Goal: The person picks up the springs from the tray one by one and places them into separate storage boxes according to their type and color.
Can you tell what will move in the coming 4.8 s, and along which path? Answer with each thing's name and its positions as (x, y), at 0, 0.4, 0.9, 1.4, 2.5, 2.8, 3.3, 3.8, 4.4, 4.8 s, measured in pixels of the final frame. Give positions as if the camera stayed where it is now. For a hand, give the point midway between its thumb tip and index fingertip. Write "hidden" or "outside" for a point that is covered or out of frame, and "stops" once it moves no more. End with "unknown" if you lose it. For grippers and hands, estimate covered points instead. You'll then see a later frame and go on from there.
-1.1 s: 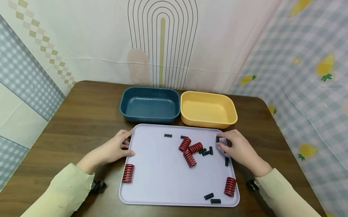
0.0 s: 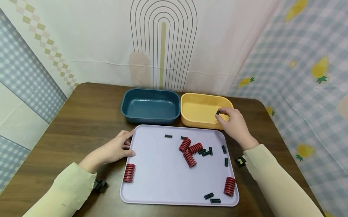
small dark green spring: (218, 113) (217, 113) (217, 115) (215, 122) stops
right hand: (218, 113) (218, 114) (217, 115) (219, 115) (215, 140) (212, 144) (209, 148) (207, 147) (210, 150) (210, 149)

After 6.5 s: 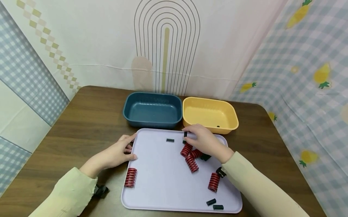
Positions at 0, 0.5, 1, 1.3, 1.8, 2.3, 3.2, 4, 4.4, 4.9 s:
small dark green spring: (185, 134) (182, 132) (178, 121) (175, 113) (173, 118) (172, 122) stops
large red spring: (214, 182) (211, 181) (206, 178) (203, 176) stops
right hand: (185, 135) (181, 132) (176, 122) (173, 114) (173, 113) (183, 122) (215, 144) (216, 150) (217, 150) (224, 150)

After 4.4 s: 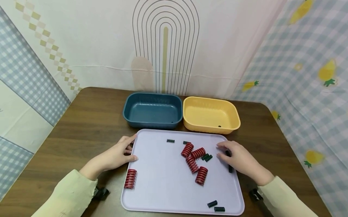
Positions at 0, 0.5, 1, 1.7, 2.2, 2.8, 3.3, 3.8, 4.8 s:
small dark green spring: (228, 154) (227, 152) (228, 154) (228, 153) (208, 146) (196, 138) (188, 133) (183, 132) (179, 118)
right hand: (219, 150) (226, 150) (225, 153) (226, 154) (207, 146) (195, 139) (188, 133) (182, 133) (179, 118)

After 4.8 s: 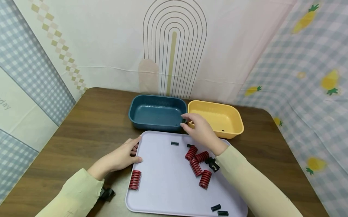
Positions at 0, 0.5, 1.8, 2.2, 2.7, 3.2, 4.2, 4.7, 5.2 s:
small dark green spring: (184, 121) (203, 113) hidden hidden hidden hidden hidden hidden hidden
small dark green spring: (235, 173) (235, 173) (235, 173) (235, 173) (235, 173) (234, 171) (230, 141) (225, 123) (222, 119)
right hand: (183, 120) (202, 112) (233, 132) (235, 141) (232, 165) (232, 171) (230, 141) (224, 121) (221, 118)

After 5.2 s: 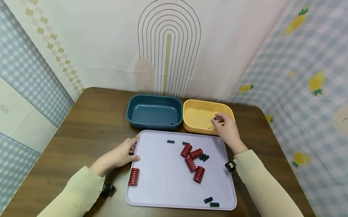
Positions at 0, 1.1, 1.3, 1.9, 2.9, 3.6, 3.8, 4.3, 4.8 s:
small dark green spring: (215, 118) (218, 129) stops
large red spring: (134, 177) (134, 177) (134, 177) (134, 177) (134, 178) (149, 136) (150, 116) (156, 119) (162, 124)
left hand: (141, 146) (141, 147) (141, 147) (140, 149) (142, 180) (154, 136) (155, 116) (160, 116) (161, 116)
right hand: (214, 118) (235, 126) (232, 137) (224, 145) stops

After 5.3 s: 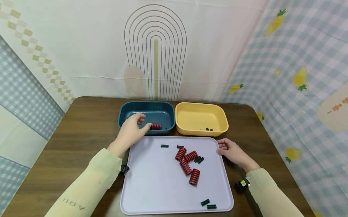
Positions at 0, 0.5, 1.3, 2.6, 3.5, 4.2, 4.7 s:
left hand: (150, 120) (152, 128) (175, 149) (182, 155) (183, 155) (183, 154) (178, 154)

